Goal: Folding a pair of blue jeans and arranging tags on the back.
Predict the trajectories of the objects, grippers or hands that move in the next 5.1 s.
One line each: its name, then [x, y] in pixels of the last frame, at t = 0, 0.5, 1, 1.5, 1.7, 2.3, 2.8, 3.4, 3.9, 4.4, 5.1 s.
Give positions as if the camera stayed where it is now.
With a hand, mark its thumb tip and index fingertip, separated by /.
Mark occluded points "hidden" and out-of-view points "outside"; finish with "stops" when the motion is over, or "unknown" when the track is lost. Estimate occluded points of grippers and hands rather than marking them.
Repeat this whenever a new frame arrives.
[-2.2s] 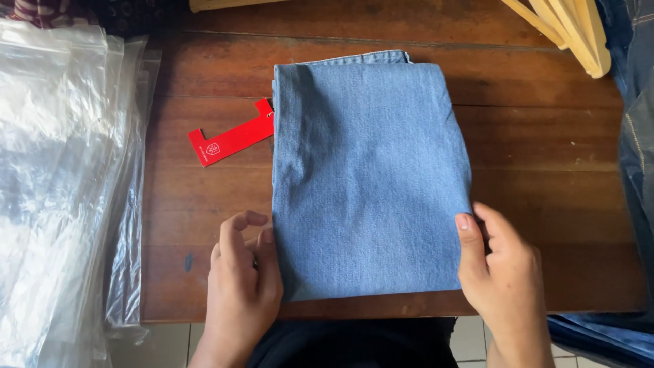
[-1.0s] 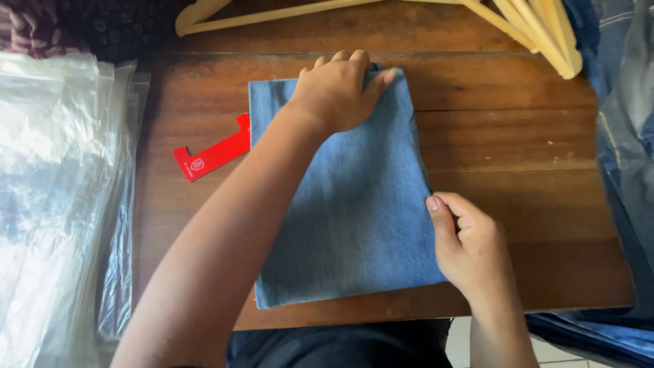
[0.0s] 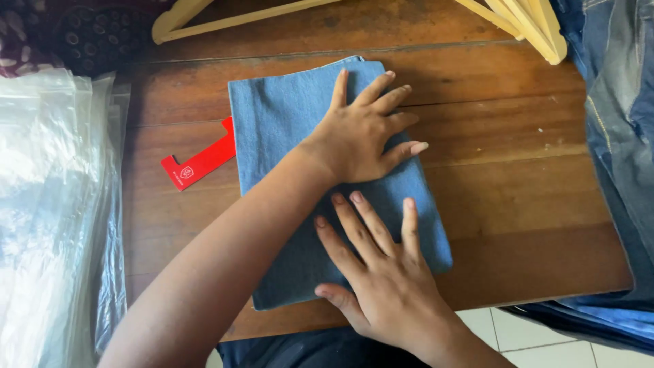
folded light blue jeans: [335, 186] [335, 186] [328, 186] [347, 198] [364, 213] [364, 217] [365, 213] stops
red and white hang tags: [201, 160] [201, 160] [201, 160] [186, 206] [216, 307] outside [268, 342] [273, 337] stops
left hand: [420, 146]/[412, 112] [409, 148]/[407, 94] [317, 258]/[310, 203] [346, 313]/[324, 251] outside/[378, 297] [338, 241]/[326, 188] [287, 227]/[274, 178] [333, 156]/[322, 113] [327, 152]/[327, 113] [325, 148]/[319, 110] [321, 145]/[299, 108]
right hand: [319, 286]/[324, 222] [345, 265]/[358, 216] [374, 245]/[395, 195] [443, 197]/[469, 164] [461, 181]/[483, 157] [353, 273]/[364, 210] [446, 237]/[460, 196] [344, 184]/[351, 131] [446, 158]/[465, 118] [329, 298]/[329, 227] [356, 309]/[362, 265]

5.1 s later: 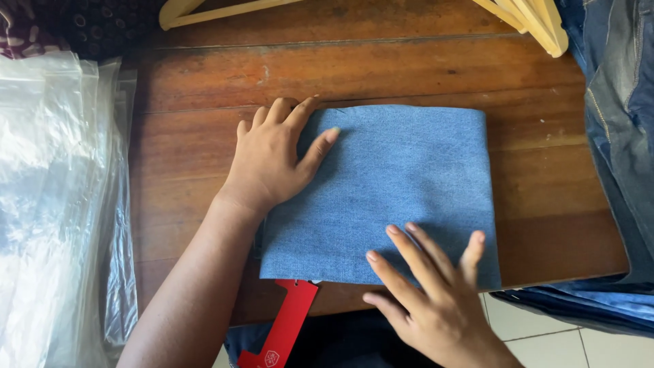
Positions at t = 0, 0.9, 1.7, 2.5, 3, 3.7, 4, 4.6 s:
folded light blue jeans: [378, 196] [369, 203] [370, 166] [355, 183] [356, 194] stops
red and white hang tags: [287, 325] [312, 339] [265, 315] [293, 70] [292, 75] stops
left hand: [333, 133]/[310, 97] [305, 154]/[294, 121] [280, 141]/[239, 75] [261, 279]/[289, 247] [312, 289]/[314, 256] [354, 257]/[345, 201] [352, 257]/[346, 204] [332, 164]/[315, 111]
right hand: [367, 297]/[374, 252] [429, 228]/[437, 182] [488, 97]/[483, 58] [470, 244]/[459, 224] [436, 291]/[436, 240] [432, 291]/[434, 228] [511, 261]/[478, 213] [380, 146]/[371, 96]

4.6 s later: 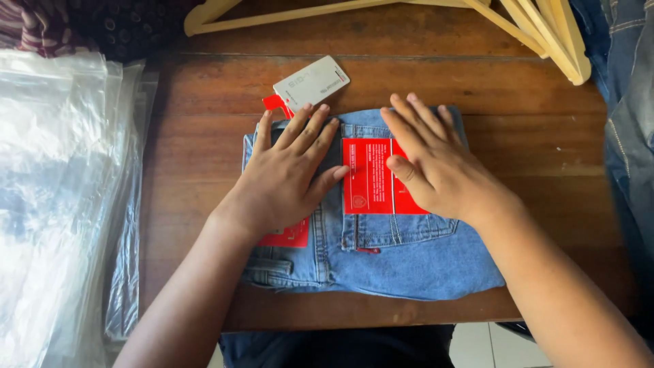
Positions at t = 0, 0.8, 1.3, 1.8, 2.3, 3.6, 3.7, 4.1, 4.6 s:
red and white hang tags: [310, 86] [310, 86] [316, 83] [298, 114] [349, 168] [359, 160] [360, 158] stops
left hand: [345, 172]/[331, 120] [271, 107]/[264, 97] [284, 118]/[279, 83] [282, 117]/[289, 105] [315, 166]/[317, 133] [322, 190]/[319, 138] [324, 193]/[321, 133] [323, 188]/[311, 132] [322, 191]/[299, 147]
right hand: [393, 157]/[386, 108] [370, 104]/[361, 61] [328, 95]/[316, 82] [320, 87]/[312, 105] [363, 230]/[341, 121] [388, 192]/[365, 146] [395, 189]/[370, 141] [401, 190]/[388, 118] [398, 183]/[386, 115]

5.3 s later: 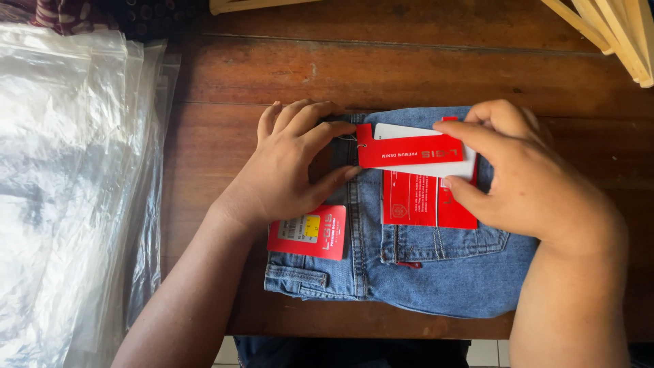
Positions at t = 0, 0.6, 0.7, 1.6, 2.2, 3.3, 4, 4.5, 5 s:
red and white hang tags: [416, 150] [418, 151] [418, 153] [416, 144] [412, 170] [420, 161] [428, 146] [428, 141] [424, 140]
left hand: [353, 176]/[351, 128] [354, 171]/[357, 121] [349, 166]/[357, 130] [346, 152]/[348, 137] [367, 175]/[354, 136] [355, 179]/[361, 139] [360, 188]/[373, 159] [341, 159]/[350, 133] [372, 222]/[356, 121]
right hand: [459, 184]/[443, 131] [443, 171]/[441, 151] [437, 184]/[440, 154] [457, 133]/[449, 122] [422, 195]/[433, 136] [443, 195]/[430, 137] [447, 175]/[436, 119] [443, 170]/[435, 126] [439, 160]/[432, 126]

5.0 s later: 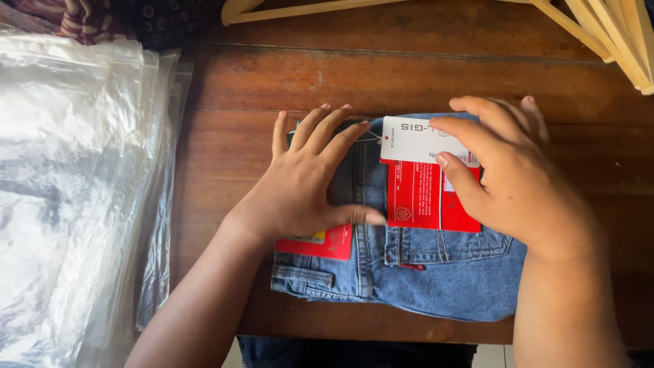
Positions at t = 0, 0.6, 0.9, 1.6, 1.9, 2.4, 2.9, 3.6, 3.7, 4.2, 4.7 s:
folded light blue jeans: [396, 214] [396, 214] [396, 214] [396, 214] [396, 214] [396, 214] [411, 205] [399, 213] [399, 213] [400, 221] [398, 225]
left hand: [378, 222]/[362, 123] [353, 158]/[354, 120] [308, 113]/[337, 106] [364, 185]/[352, 128] [367, 186]/[354, 128] [402, 238]/[403, 181] [430, 309]/[431, 244] [354, 144]/[338, 108] [342, 125]/[328, 107] [326, 128]/[311, 139] [319, 128]/[302, 139]
right hand: [443, 160]/[436, 127] [377, 230]/[359, 214] [354, 277]/[333, 252] [342, 320]/[341, 249] [390, 326]/[393, 263] [525, 296]/[529, 245] [497, 269]/[516, 221] [499, 164]/[499, 107] [478, 159]/[482, 102] [467, 155]/[455, 126] [488, 148]/[493, 121]

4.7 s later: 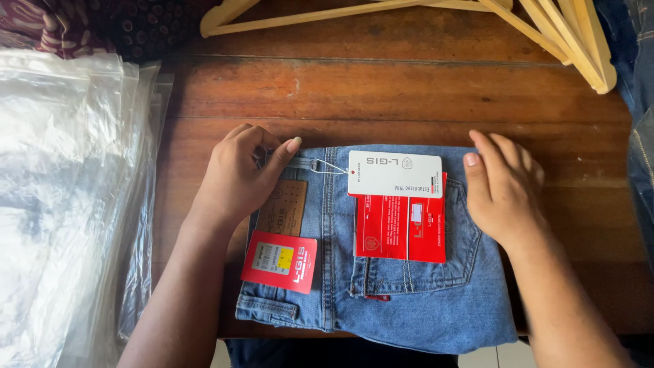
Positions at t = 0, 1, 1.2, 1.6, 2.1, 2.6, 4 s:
folded light blue jeans: [376, 243] [377, 237] [379, 236] [379, 236] [379, 236] [379, 236] [361, 208]
red and white hang tags: [394, 174] [394, 174] [394, 174] [394, 174] [394, 174] [394, 174] [411, 164]
left hand: [293, 145]/[276, 156] [283, 144]/[274, 149] [286, 145]/[274, 148] [285, 144]/[275, 150] [384, 287]/[336, 223] [376, 293]/[336, 229] [277, 251]/[300, 224]
right hand: [468, 160]/[473, 131] [474, 165]/[471, 133] [454, 175]/[448, 133] [485, 177]/[500, 132] [387, 348]/[363, 313] [488, 312]/[465, 282] [474, 208]/[477, 173]

